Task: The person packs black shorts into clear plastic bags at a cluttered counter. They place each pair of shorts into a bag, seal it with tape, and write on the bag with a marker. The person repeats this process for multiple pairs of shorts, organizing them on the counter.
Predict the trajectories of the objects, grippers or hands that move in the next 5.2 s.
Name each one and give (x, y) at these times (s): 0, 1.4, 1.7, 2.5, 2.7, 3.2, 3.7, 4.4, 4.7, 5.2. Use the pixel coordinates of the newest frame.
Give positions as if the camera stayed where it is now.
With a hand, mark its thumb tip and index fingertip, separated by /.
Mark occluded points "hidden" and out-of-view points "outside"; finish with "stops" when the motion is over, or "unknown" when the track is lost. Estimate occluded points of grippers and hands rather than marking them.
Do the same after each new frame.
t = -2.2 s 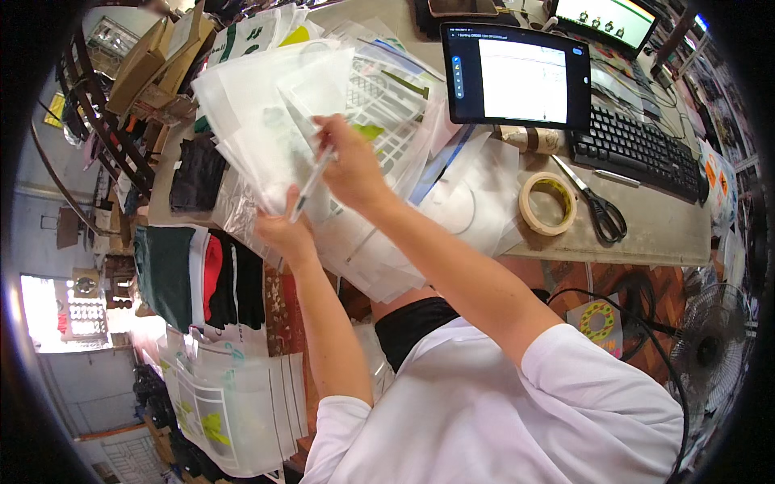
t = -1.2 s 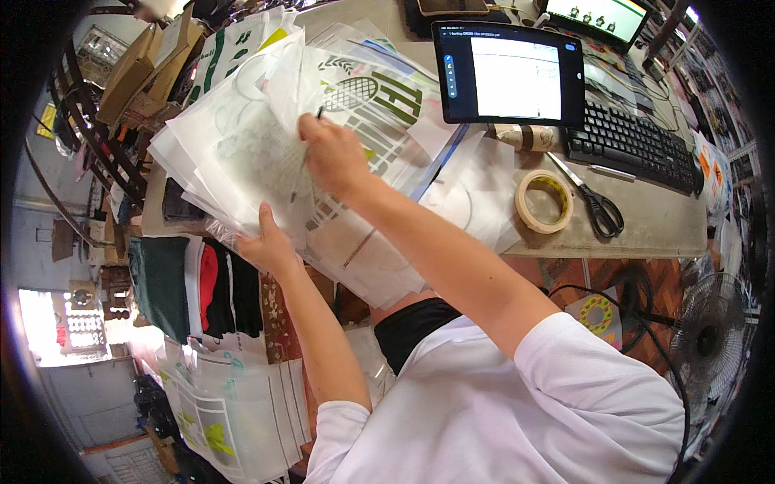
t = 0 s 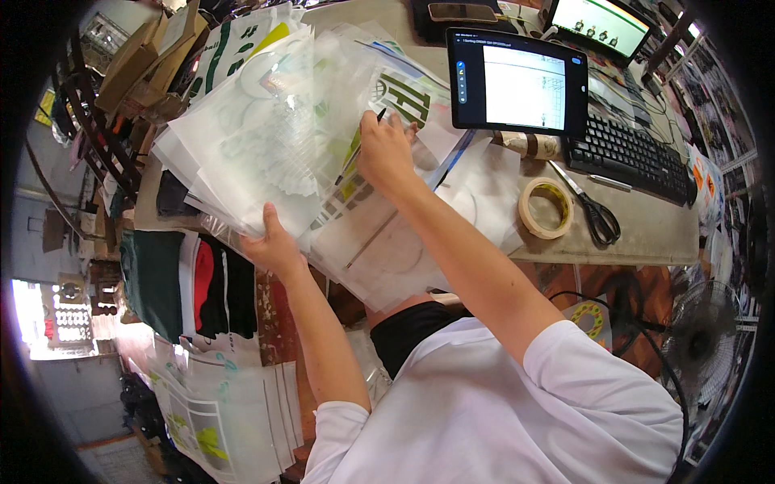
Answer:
clear ballpoint pen: (360, 148) (255, 53) (290, 39) hidden hidden hidden (538, 159) (534, 209) (538, 212) (598, 237)
large green floral transfer sheet: (339, 133) (280, 89) (288, 98) (256, 47) outside (436, 140) (438, 136) (430, 169) (437, 163) (490, 163)
small green floral transfer sheet: (203, 433) (203, 433) (203, 433) (203, 433) (203, 433) (203, 433) (196, 425) (177, 421) (78, 232) (182, 178)
bunch of translucent transfer sheets: (248, 139) (202, 106) (215, 156) (209, 174) (215, 186) (235, 147) stops
left hand: (266, 204)/(255, 204) (194, 165)/(179, 155) (195, 197)/(181, 188) (175, 221)/(167, 213) (185, 218)/(164, 221) (159, 391)/(143, 386) (214, 418)/(191, 408) (148, 418)/(144, 412) unknown
right hand: (371, 144)/(369, 129) (300, 28)/(294, 24) (311, 35)/(316, 20) outside outside (519, 138)/(525, 125) (538, 131)/(543, 120) (530, 177)/(538, 169) (539, 179)/(545, 172) (586, 218)/(591, 216)

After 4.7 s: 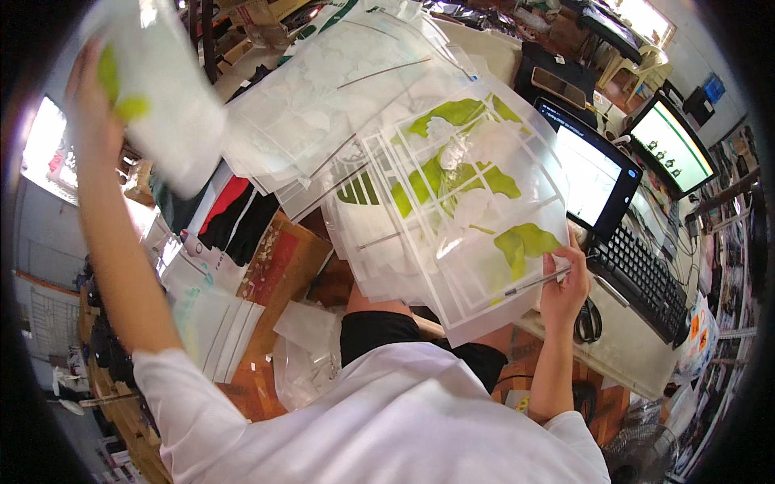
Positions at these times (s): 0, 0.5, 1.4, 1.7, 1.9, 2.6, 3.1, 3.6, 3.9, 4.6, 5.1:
clear ballpoint pen: (536, 282) (577, 327) (433, 248) (655, 230) (659, 282) (645, 278) (632, 297) (487, 286) (518, 297) (602, 316) (621, 310)
large green floral transfer sheet: (472, 203) (516, 225) (471, 203) (461, 197) (461, 197) (488, 201) (504, 224) (421, 224) (435, 188) (407, 110) (411, 158)
large green floral transfer sheet: hidden (426, 198) (365, 173) (136, 157) (30, 241) (152, 304) (157, 309) stops
small green floral transfer sheet: (145, 97) (250, 104) (288, 138) (288, 138) (288, 138) (288, 138) (277, 75) (269, 80) stops
left hand: (94, 56)/(107, 48) (214, 97)/(217, 95) (381, 273)/(339, 189) (74, 194)/(71, 187) (42, 287)/(35, 285) (165, 338)/(138, 312) (285, 110)/(281, 79) (265, 124)/(255, 97) (405, 239)/(402, 204) (394, 163)/(421, 135) (368, 212)/(374, 178)
right hand: (550, 255)/(558, 252) (575, 306)/(579, 306) (432, 194)/(444, 184) (635, 158)/(613, 139) (640, 226)/(620, 217) (615, 226)/(625, 210) (614, 245)/(625, 249) (478, 246)/(491, 247) (512, 245)/(524, 239) (613, 300)/(616, 289) (618, 301)/(618, 285)

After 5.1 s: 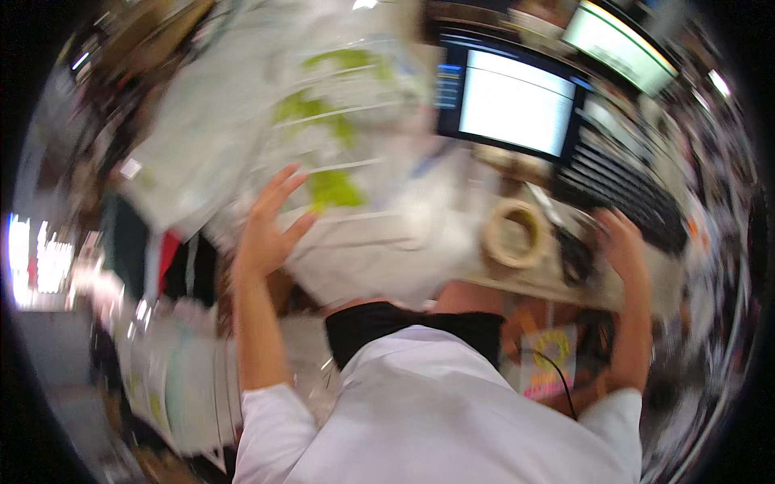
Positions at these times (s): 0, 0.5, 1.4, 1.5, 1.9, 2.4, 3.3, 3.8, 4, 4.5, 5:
clear ballpoint pen: (614, 242) (634, 231) (628, 233) (618, 235) (564, 220) (569, 217) (600, 257) (574, 277) (541, 282) (541, 334) (555, 343)
silver stylus: hidden hidden (616, 151) (613, 159) (566, 154) (572, 153) (588, 200) (595, 224) stops
roll of masking tape: (515, 234) (515, 234) (515, 234) (515, 234) (515, 234) (515, 234) (515, 234) (515, 234) (516, 233) (519, 270) (516, 280)
large green floral transfer sheet: (333, 139) (338, 122) stops
left hand: (298, 214)/(293, 176) (184, 206)/(173, 207) (193, 151)/(187, 145) (187, 152)/(182, 147) (163, 157)/(160, 153) (157, 154)/(153, 150) (123, 145)/(121, 141) unknown
right hand: (608, 230)/(604, 213) (632, 189)/(636, 192) (644, 197)/(630, 170) (623, 185)/(614, 165) (569, 163)/(569, 147) (575, 161)/(574, 145) (601, 231)/(601, 220) (573, 252)/(566, 237) (537, 266)/(534, 255) (516, 300)/(527, 279) (535, 296)/(545, 283)

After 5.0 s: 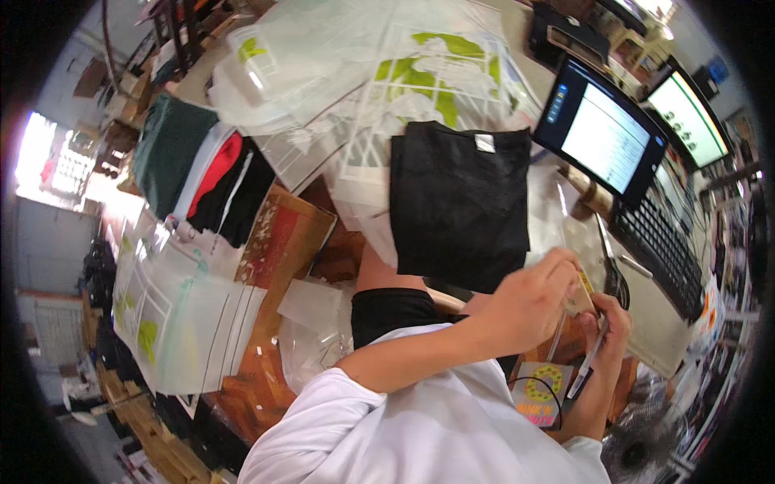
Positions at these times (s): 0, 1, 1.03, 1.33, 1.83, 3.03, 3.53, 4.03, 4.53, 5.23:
clear ballpoint pen: (587, 361) (575, 388) (570, 392) (549, 394) (544, 391) (573, 304) (483, 235) (478, 235) (509, 251) (560, 206)
roll of masking tape: (579, 290) (597, 234) (600, 233) (616, 238) (624, 249) (595, 266) stops
black-handled scissors: (610, 266) (588, 325) (576, 330) (548, 325) (549, 323) (617, 269) stops
folded black garment with white tag: (460, 203) (460, 203) (460, 203) (460, 203) (460, 203) (475, 209) (460, 218) (459, 218) (487, 241) (494, 244)
left hand: (566, 287)/(564, 283) (555, 225)/(553, 229) (557, 223)/(556, 228) (569, 227)/(568, 231) (578, 238)/(578, 242) (460, 162)/(457, 157) (450, 167)/(444, 162) (464, 161)/(457, 154) (501, 206)/(500, 201) (502, 199)/(494, 189)
right hand: (582, 313)/(589, 304) (553, 355)/(574, 354) (545, 362)/(568, 358) (524, 364)/(545, 363) (521, 356)/(546, 361) (573, 262)/(584, 254) (478, 218)/(477, 208) (474, 217)/(472, 207) (512, 225)/(519, 219) (559, 170)/(523, 174)

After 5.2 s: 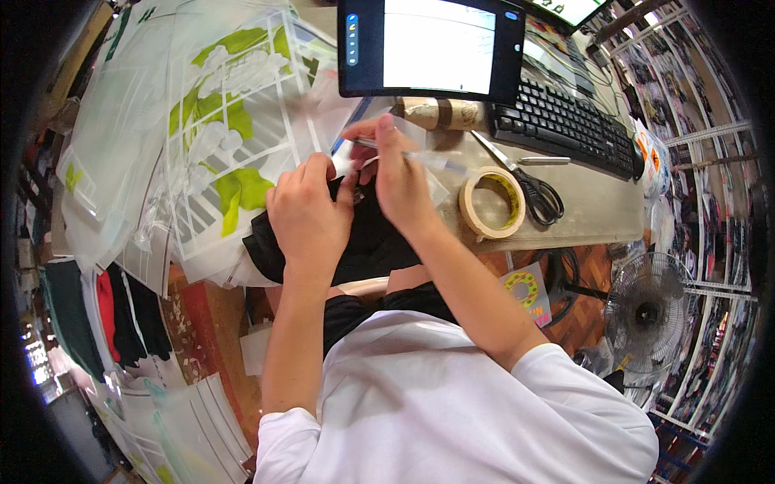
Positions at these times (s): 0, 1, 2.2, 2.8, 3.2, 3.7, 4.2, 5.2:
clear ballpoint pen: (409, 155) (418, 150) (409, 151) (407, 149) (419, 142) (413, 143) (431, 141) (441, 126)
left hand: (344, 180)/(329, 176) (337, 179)/(324, 173) (334, 178)/(319, 176) (332, 178)/(320, 175) (333, 179)/(322, 176) (334, 179)/(320, 176) (353, 193)/(317, 178) unknown
right hand: (384, 117)/(349, 143) (351, 157)/(374, 170) (352, 154)/(373, 167) (354, 152)/(376, 167) (361, 152)/(375, 163) (362, 155)/(374, 164) (373, 130)/(384, 159) (401, 113)/(398, 127)

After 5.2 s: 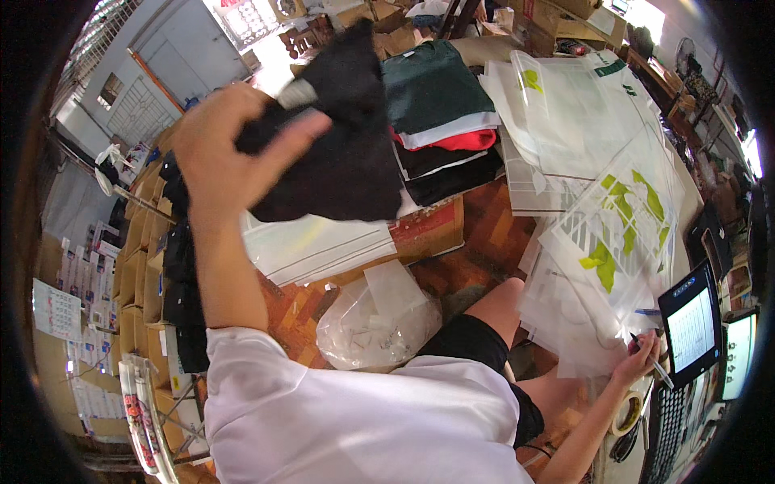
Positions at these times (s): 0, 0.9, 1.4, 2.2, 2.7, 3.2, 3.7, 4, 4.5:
clear ballpoint pen: (653, 361) (653, 357) (663, 422) (621, 459) (661, 415) (654, 411) (654, 413) (654, 418) hidden
silver stylus: hidden hidden hidden (642, 439) (689, 387) (681, 380) (682, 384) (685, 387) hidden
folded black garment with white tag: (329, 139) (296, 163) (312, 152) stops
left hand: (320, 127)/(263, 116) (294, 137)/(279, 128) (368, 199)/(372, 176) (471, 469)/(476, 472) (595, 379)/(613, 373) (623, 373)/(648, 356) unknown
right hand: (653, 335)/(644, 338) (654, 333)/(650, 329) (678, 389)/(680, 374) (636, 445)/(643, 437) (688, 384)/(692, 380) (681, 378)/(686, 374) (681, 382)/(687, 377) (683, 391)/(687, 384) (669, 441)/(659, 447)

